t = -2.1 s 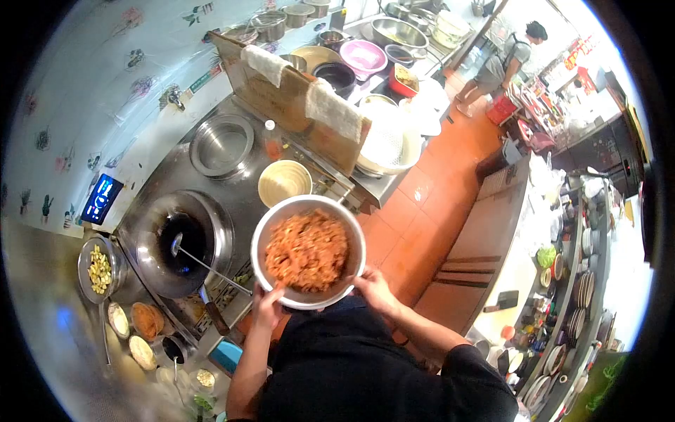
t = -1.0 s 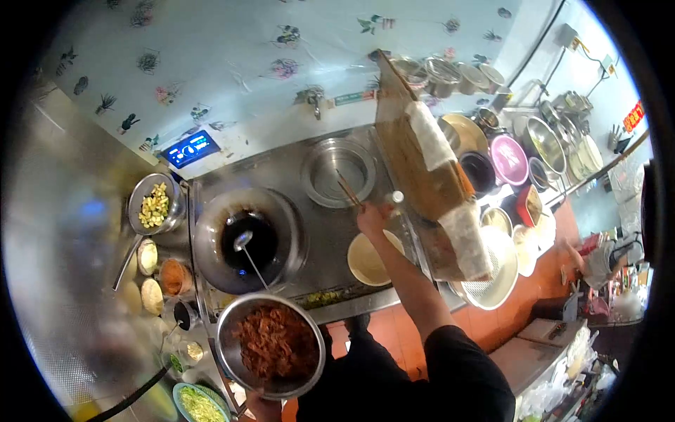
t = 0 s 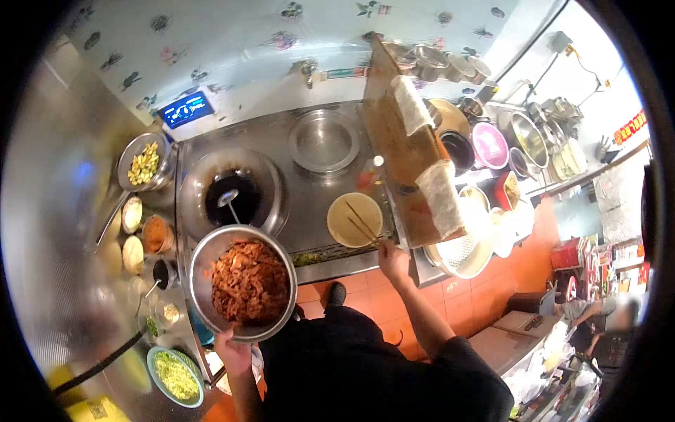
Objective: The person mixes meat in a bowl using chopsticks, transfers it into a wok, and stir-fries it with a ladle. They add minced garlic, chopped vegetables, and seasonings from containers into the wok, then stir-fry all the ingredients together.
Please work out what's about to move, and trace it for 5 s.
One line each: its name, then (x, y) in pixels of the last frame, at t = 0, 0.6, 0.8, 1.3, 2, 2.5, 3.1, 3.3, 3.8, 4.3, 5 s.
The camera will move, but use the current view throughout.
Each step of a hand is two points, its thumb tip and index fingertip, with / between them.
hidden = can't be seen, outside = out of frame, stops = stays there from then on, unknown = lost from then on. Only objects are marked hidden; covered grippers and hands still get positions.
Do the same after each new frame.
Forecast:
steel bowl of marinated meat: (243, 283) (199, 273) (182, 266) (193, 262) (196, 251) (195, 250) (189, 256) (192, 257) (195, 259) (196, 253) (193, 253)
pair of wooden chopsticks: (364, 225) (341, 227) (338, 243) (207, 281) (182, 256) (169, 278) (178, 281) (178, 277) (190, 258) (182, 265) (216, 258)
left hand: (229, 336)/(230, 310) (182, 315)/(177, 289) (168, 304)/(161, 281) (177, 294)/(171, 272) (184, 288)/(178, 270) (183, 285)/(177, 268) (178, 290)/(173, 272) (180, 292)/(175, 271) (180, 294)/(178, 272) (181, 289)/(176, 268) (178, 290)/(172, 264)
right hand: (383, 247)/(384, 242) (347, 220)/(352, 222) (355, 240)/(355, 240) (210, 284)/(210, 277) (191, 275)/(189, 267) (182, 301)/(176, 289) (185, 293)/(180, 286) (181, 284)/(177, 277) (191, 262)/(188, 256) (188, 272)/(182, 265) (218, 256)/(217, 249)

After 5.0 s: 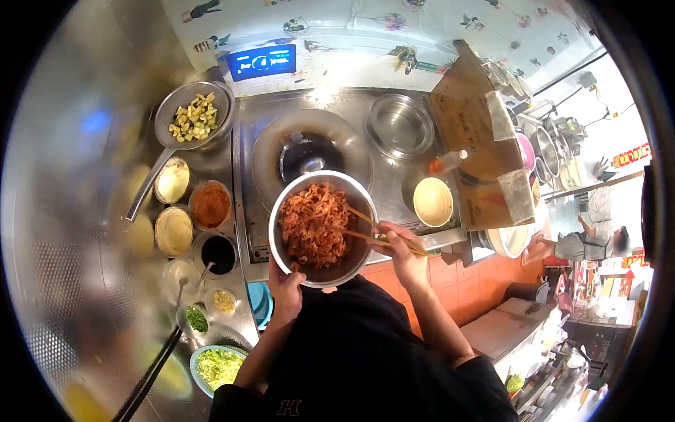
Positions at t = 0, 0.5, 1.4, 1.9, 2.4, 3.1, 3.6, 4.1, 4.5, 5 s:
steel bowl of marinated meat: (323, 229) (321, 233) (321, 229) (324, 228) (317, 218) (266, 241) (259, 264) (270, 256) (302, 227) (317, 230)
pair of wooden chopsticks: (384, 234) (379, 226) (377, 225) (372, 222) (391, 203) (397, 160) (392, 166) (361, 159) (368, 224) (354, 224)
portion of meat strips: hidden hidden hidden hidden (329, 195) (338, 149) (353, 161) (319, 177) hidden hidden
left hand: (300, 276)/(284, 244) (300, 280)/(283, 247) (302, 276)/(284, 244) (303, 275)/(283, 242) (296, 264)/(282, 237) (262, 291)/(257, 271) (264, 313)/(251, 290) (268, 307)/(256, 284) (291, 276)/(271, 250) (301, 277)/(281, 245)
right hand: (393, 232)/(383, 224) (389, 219)/(376, 220) (388, 217)/(376, 214) (390, 216)/(378, 217) (415, 196)/(400, 197) (420, 154)/(406, 154) (406, 160)/(398, 162) (374, 146)/(371, 152) (376, 217)/(364, 216) (366, 213)/(356, 216)

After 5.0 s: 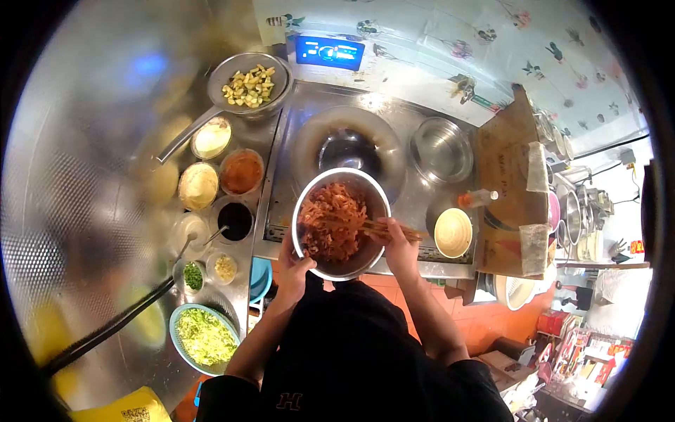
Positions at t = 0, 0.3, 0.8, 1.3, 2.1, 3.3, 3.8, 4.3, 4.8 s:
steel bowl of marinated meat: (342, 224) (338, 226) (302, 216) (266, 234) (361, 244) (308, 247) (286, 248) (412, 285) (469, 315)
pair of wooden chopsticks: (378, 228) (377, 222) (412, 189) (369, 182) (388, 262) (383, 186) (413, 206) (470, 270) (473, 262)
portion of meat strips: hidden hidden (351, 165) (348, 180) (413, 196) (348, 180) stops
left hand: (312, 263)/(302, 227) (309, 262)/(300, 229) (287, 253)/(279, 233) (250, 278)/(242, 256) (290, 269)/(294, 244) (276, 288)/(269, 263) (260, 287)/(257, 269) (321, 301)/(329, 293) (395, 330)/(396, 318)
right hand: (392, 221)/(382, 222) (404, 220)/(393, 220) (445, 194)/(434, 193) (372, 181)/(373, 180) (412, 262)/(405, 261) (392, 184)/(389, 183) (437, 209)/(428, 208) (464, 290)/(468, 283) (480, 286)/(483, 279)

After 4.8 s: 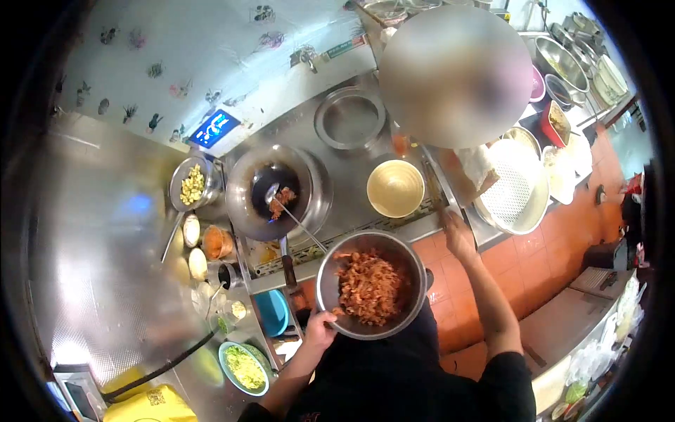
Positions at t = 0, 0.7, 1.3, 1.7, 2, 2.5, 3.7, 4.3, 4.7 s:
steel bowl of marinated meat: (371, 284) outside outside outside hidden hidden hidden hidden hidden
long steel ladle: (295, 219) hidden hidden hidden (289, 218) (283, 220) (272, 196) (277, 205) (279, 216)
portion of meat strips: (282, 202) (282, 202) (282, 202) (282, 202) (282, 202) (267, 207) (271, 202) (263, 201) (267, 207)
left hand: (331, 318)/(334, 306) (470, 367)/(486, 346) (366, 312)/(365, 305) (322, 317)/(317, 319) (263, 294)/(266, 295) (279, 274)/(284, 277) (300, 349)/(302, 350) (297, 338)/(301, 340) (292, 339)/(294, 342)
right hand: (451, 227)/(448, 217) (463, 393)/(464, 391) (512, 421)/(510, 416) (467, 325)/(463, 323) (311, 256)/(317, 243) (311, 253)/(307, 243) (280, 221)/(281, 212) (290, 232)/(286, 224) (295, 243)/(291, 232)

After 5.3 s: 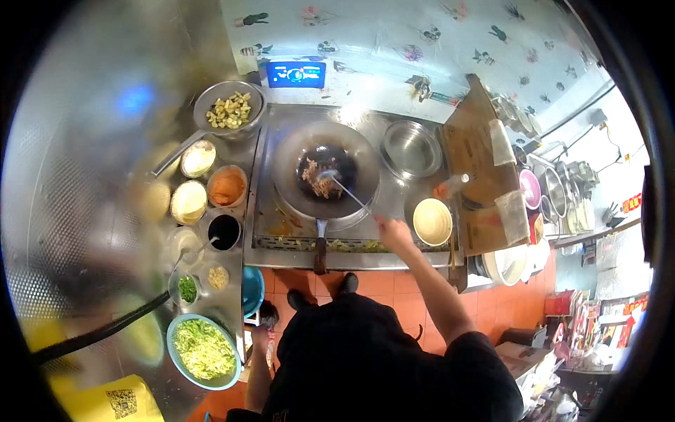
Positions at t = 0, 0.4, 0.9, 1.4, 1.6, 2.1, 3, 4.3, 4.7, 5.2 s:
long steel ladle: (351, 195) (349, 175) (358, 203) (338, 173) (334, 195) (348, 193) (345, 209) (363, 168) (352, 199) (374, 174)
portion of meat strips: (321, 180) (320, 174) (316, 173) (318, 171) (316, 178) (317, 178) (312, 184) (330, 166) (330, 177) (332, 172)
left hand: (266, 327)/(270, 331) (268, 328)/(271, 333) (276, 334)/(274, 337) (258, 302)/(258, 314) (249, 300)/(250, 312) (246, 306)/(246, 314) (359, 367)/(365, 363) (279, 344)/(278, 351) (285, 341)/(282, 343) (297, 287)/(302, 291)
right hand: (382, 226)/(374, 214) (372, 211)/(367, 202) (392, 234)/(385, 225) (361, 205)/(357, 196) (371, 222)/(365, 214) (377, 221)/(374, 213) (380, 241)/(376, 231) (382, 203)/(380, 195) (387, 233)/(379, 223) (392, 212)/(388, 206)

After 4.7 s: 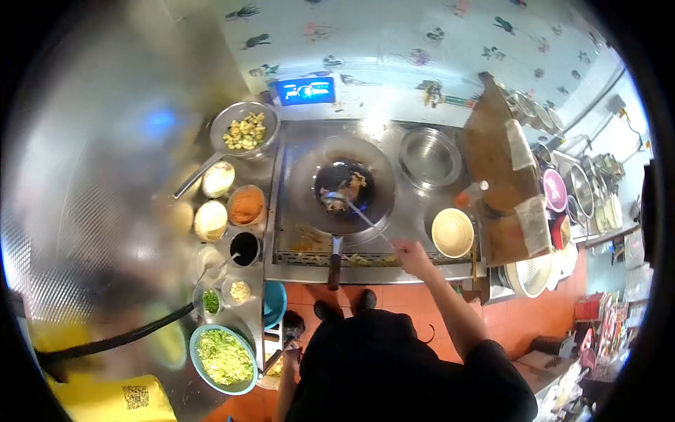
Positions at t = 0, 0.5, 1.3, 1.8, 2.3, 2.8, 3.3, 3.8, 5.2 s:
long steel ladle: (362, 216) (385, 189) (359, 209) (360, 208) (351, 191) (376, 218) (407, 199) (361, 179) (247, 93)
wok with wooden handle: (343, 185) (343, 185) (342, 187) (343, 187) (344, 188) (343, 189) (341, 184) (318, 166) (289, 99)
portion of meat strips: (343, 193) (349, 188) (331, 181) (326, 185) (331, 189) (342, 197) (346, 188) (303, 164) (240, 102)
left hand: (303, 351)/(301, 354) (312, 302)/(317, 306) (308, 264)/(311, 271) (315, 265)/(317, 267) (316, 266)/(319, 265) (331, 269)/(328, 271) (330, 274)/(325, 282) (289, 257)/(286, 255) (230, 186)/(235, 183)
right hand: (398, 249)/(390, 239) (404, 228)/(401, 220) (384, 249)/(380, 236) (388, 246)/(382, 232) (377, 224)/(374, 216) (409, 251)/(404, 242) (447, 244)/(441, 231) (416, 217)/(402, 204) (286, 100)/(274, 94)

